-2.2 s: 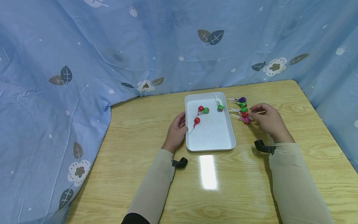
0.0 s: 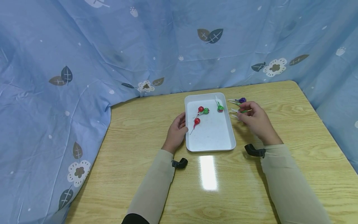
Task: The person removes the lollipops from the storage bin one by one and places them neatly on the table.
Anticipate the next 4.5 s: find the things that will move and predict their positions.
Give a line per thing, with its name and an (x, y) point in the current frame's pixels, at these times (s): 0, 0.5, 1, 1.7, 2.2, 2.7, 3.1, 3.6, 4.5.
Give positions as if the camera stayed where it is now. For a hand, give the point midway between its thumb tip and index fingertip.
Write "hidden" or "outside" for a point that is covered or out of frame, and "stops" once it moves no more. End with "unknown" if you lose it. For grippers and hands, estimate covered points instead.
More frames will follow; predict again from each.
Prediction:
green lollipop: (220, 108) (220, 108) (220, 108) (220, 108) (220, 108) (219, 106) (216, 105) (211, 118) (214, 115)
right hand: (241, 110) (236, 109) (227, 112) (217, 112) (213, 116) (211, 116) (211, 116) (211, 119) (214, 116)

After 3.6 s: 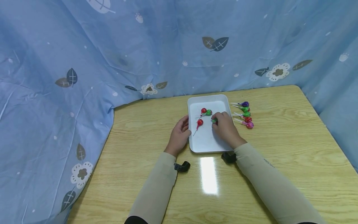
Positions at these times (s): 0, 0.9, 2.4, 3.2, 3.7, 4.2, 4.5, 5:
green lollipop: (214, 121) (218, 118) (237, 118) (247, 122) (252, 124) (248, 126) stops
right hand: (214, 122) (217, 119) (238, 118) (251, 122) (255, 123) (252, 125) stops

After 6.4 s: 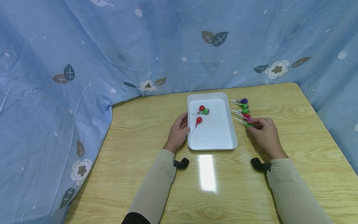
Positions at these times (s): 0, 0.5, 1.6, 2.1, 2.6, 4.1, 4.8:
right hand: (251, 125) (251, 124) (254, 118) (251, 115) (238, 111) (212, 102) (206, 101)

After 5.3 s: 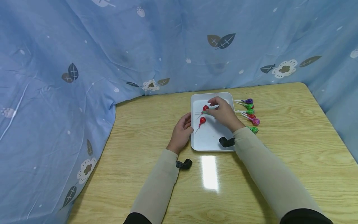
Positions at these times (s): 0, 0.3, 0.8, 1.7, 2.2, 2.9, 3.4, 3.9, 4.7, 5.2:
green lollipop: (204, 113) (210, 111) (208, 113) (210, 110) (209, 108) (213, 109) (219, 109) (222, 110) (229, 113) (233, 115)
right hand: (209, 107) (208, 111) (209, 113) (210, 111) (210, 108) (214, 109) (220, 109) (223, 110) (231, 112) (235, 114)

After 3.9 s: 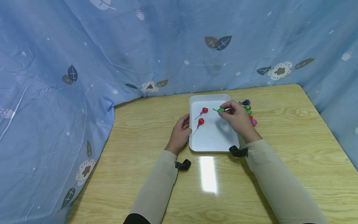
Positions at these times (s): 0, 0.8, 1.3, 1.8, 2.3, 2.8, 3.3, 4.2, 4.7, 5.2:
green lollipop: (220, 110) (227, 112) (231, 114) (236, 117) (241, 120) (246, 124) (250, 127) (253, 132) stops
right hand: (221, 111) (228, 112) (232, 114) (238, 116) (242, 120) (247, 123) (251, 127) (255, 132) stops

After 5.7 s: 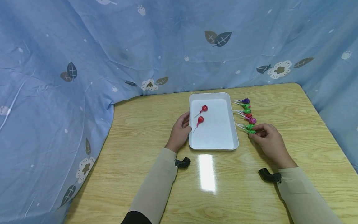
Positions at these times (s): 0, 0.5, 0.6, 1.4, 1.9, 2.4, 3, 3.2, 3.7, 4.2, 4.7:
right hand: (254, 133) (255, 132) (255, 131) (255, 131) (257, 129) (259, 127) (255, 124) (251, 122) (239, 120) (226, 116) (213, 115)

